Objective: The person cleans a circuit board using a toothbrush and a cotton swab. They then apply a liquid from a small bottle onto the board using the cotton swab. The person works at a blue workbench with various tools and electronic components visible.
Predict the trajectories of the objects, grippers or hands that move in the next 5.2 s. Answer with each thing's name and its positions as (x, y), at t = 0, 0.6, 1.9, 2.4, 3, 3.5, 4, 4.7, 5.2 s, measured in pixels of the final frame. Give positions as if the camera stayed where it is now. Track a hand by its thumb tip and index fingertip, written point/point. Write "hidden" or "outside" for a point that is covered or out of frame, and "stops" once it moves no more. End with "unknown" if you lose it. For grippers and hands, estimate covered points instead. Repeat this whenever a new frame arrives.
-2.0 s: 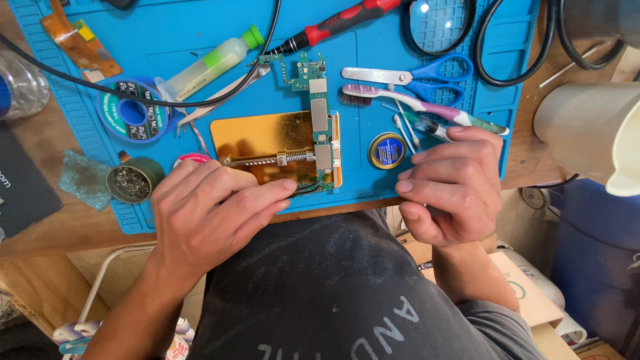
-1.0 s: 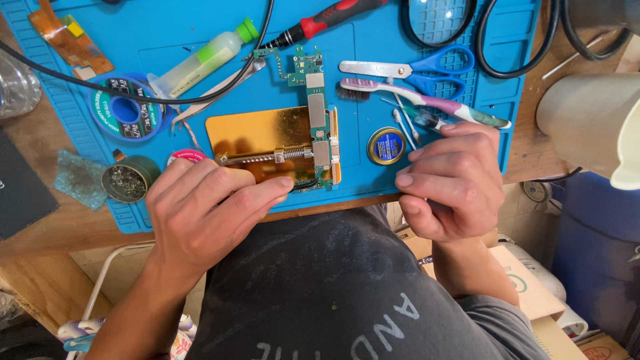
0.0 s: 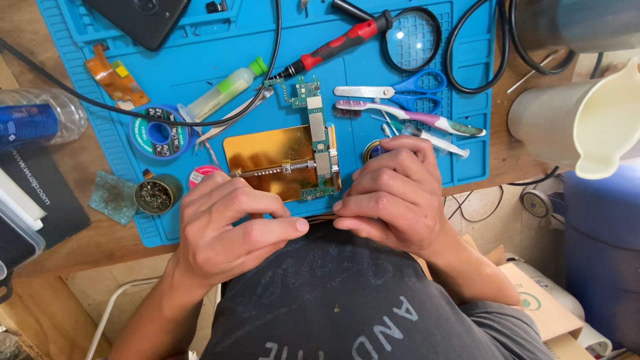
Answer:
flux syringe with green label: (218, 96) (218, 96) (218, 96) (218, 96) (218, 96) (218, 96) (218, 94) (217, 94) (232, 103)
green syringe cap: (258, 67) (258, 67) (258, 67) (258, 67) (258, 67) (258, 67) (259, 67) (257, 65) (288, 79)
black curved tweezers: (280, 220) (272, 242) (275, 265) (334, 235) (376, 200) (407, 174) (401, 158) (391, 159) (391, 159)
pink and white toothbrush: (410, 115) (410, 115) (410, 115) (410, 115) (410, 115) (410, 115) (412, 112) (395, 84) (410, 93)
left hand: (298, 222)/(305, 221) (289, 237)/(296, 219) (297, 255)/(315, 228) (316, 248)/(331, 232) (381, 241)/(401, 218) (225, 96)/(208, 56) (230, 96)/(217, 71) (227, 96)/(220, 66) (254, 98)/(242, 63)
right hand: (336, 222)/(336, 207) (353, 247)/(366, 223) (373, 220)/(378, 203) (342, 222)/(346, 200) (372, 226)/(370, 203) (396, 169)/(399, 155) (406, 132)/(413, 116) (380, 107)/(409, 105) (404, 108)/(435, 109)

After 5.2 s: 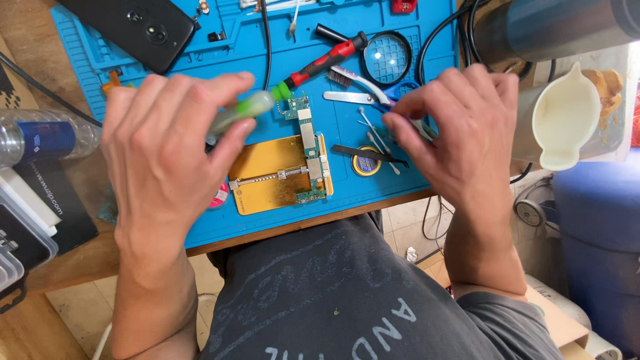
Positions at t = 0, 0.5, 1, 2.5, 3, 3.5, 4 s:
flux syringe with green label: (234, 114) (286, 159) (287, 159) (285, 195) (282, 200) (280, 190) (289, 172)
green syringe cap: (281, 92) (333, 155) (341, 157) (351, 181) (354, 187) (408, 157) (436, 166)
left hand: (252, 110)/(242, 80) (296, 146)/(298, 133) (309, 162)/(300, 138) (310, 209)/(296, 165) (298, 228)/(282, 174) (292, 211)/(282, 163) (298, 183)/(286, 150)
right hand: (383, 114)/(410, 114) (335, 173)/(342, 148) (343, 170)/(354, 158) (352, 194)/(345, 167) (352, 192)/(354, 172) (402, 163)/(420, 145) (430, 169)/(441, 157)

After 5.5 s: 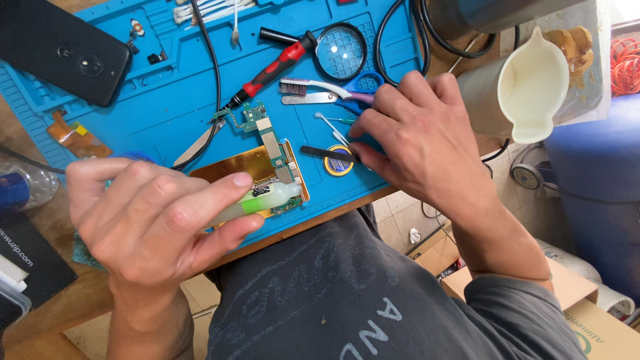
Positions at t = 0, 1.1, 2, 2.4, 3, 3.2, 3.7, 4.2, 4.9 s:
flux syringe with green label: (246, 203) (214, 218) (197, 243) (196, 248) (196, 223) (195, 227) (189, 256) (184, 264) (178, 268)
white cotton swab: (333, 129) (333, 129) (333, 129) (333, 113) (371, 170) (358, 183) (343, 177) (313, 197) (280, 218)
left hand: (258, 214)/(244, 179) (223, 226)/(202, 216) (216, 251)/(189, 225) (198, 278)/(195, 219) (211, 235)/(175, 229) (210, 243)/(174, 230) (192, 281)/(167, 240) (179, 294)/(167, 243) (162, 292)/(173, 242)
right hand: (348, 142)/(364, 128) (356, 127)/(368, 124) (350, 129)/(366, 125) (351, 128)/(357, 119) (354, 186)/(363, 168) (343, 197)/(353, 179) (339, 189)/(356, 166) (323, 202)/(319, 178) (288, 215)/(292, 205)

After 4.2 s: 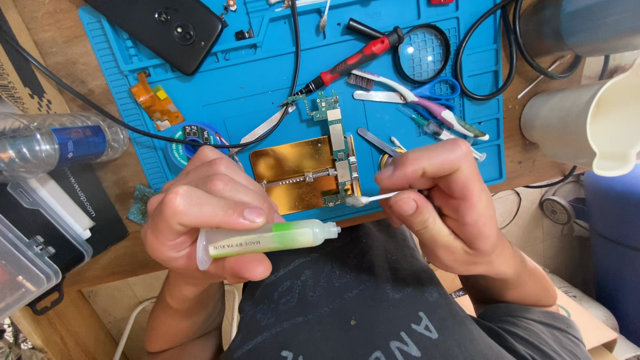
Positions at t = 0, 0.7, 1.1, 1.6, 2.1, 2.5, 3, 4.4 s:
flux syringe with green label: (268, 239) (260, 242) (258, 239) (256, 237) (256, 235) (257, 229) (250, 214) (233, 209)
white cotton swab: (390, 195) (352, 211) (342, 217) (339, 220) (334, 216) (334, 219) (328, 222) (374, 187)
left hand: (265, 268)/(252, 217) (250, 263)/(251, 216) (247, 258)/(249, 216) (247, 246)/(245, 216) (249, 244)/(247, 214) (251, 234)/(248, 212) (240, 207)/(234, 205) (223, 204)/(217, 200)
right hand: (401, 202)/(397, 177) (365, 209)/(364, 199) (356, 220)/(354, 206) (350, 221)/(349, 207) (345, 219)/(345, 203) (347, 220)/(346, 208) (339, 223)/(339, 208) (363, 185)/(368, 188)

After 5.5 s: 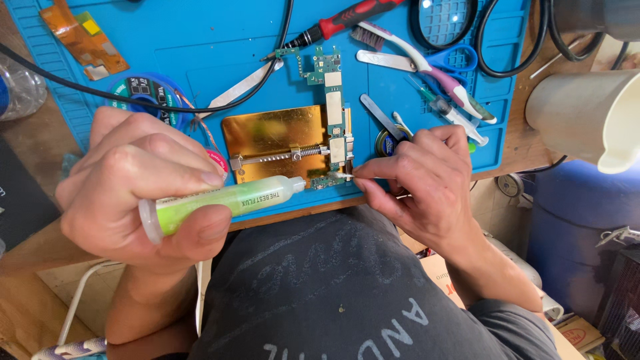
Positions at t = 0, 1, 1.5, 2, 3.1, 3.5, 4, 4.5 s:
flux syringe with green label: (224, 203) (226, 204) (226, 207) (228, 206) (229, 205) (224, 194) (234, 183) (255, 200)
white cotton swab: (350, 176) (348, 175) (354, 175) (348, 176) (346, 178) (426, 158) (429, 164) (409, 170)
left hand: (222, 207)/(201, 184) (224, 212)/(203, 185) (222, 215)/(207, 188) (224, 215)/(208, 188) (227, 218)/(209, 186) (221, 203)/(200, 169) (228, 194)/(208, 156) (253, 226)/(221, 171)
right hand: (357, 177)/(359, 174) (355, 172)/(358, 173) (364, 174)/(365, 172) (358, 165)/(359, 173) (355, 168)/(358, 173) (428, 164)/(430, 153) (446, 169)/(430, 159) (412, 174)/(416, 161)

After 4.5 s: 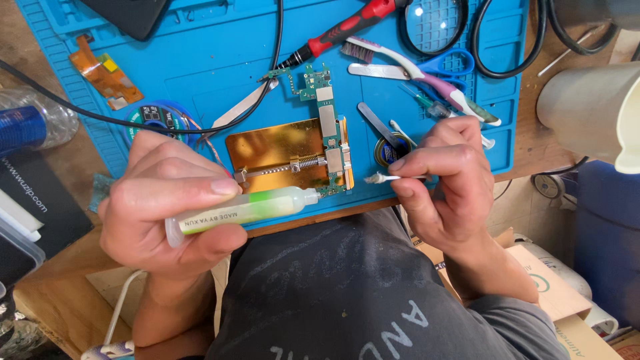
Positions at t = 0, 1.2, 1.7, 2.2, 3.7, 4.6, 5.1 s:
flux syringe with green label: (242, 211) (286, 220) (285, 227) (283, 221) (249, 199) (248, 200) (208, 181)
white cotton swab: (398, 177) (381, 193) (365, 204) (365, 207) (341, 186) (341, 186) (395, 149)
left hand: (238, 235)/(212, 186) (287, 230)/(265, 215) (285, 240)/(267, 215) (285, 237)/(259, 206) (259, 210)/(221, 187) (257, 210)/(221, 186) (203, 204)/(153, 172)
right hand: (400, 181)/(406, 168) (393, 196)/(397, 179) (379, 205)/(378, 187) (382, 205)/(375, 193) (352, 180)/(353, 180) (352, 180)/(356, 181) (408, 157)/(409, 145)

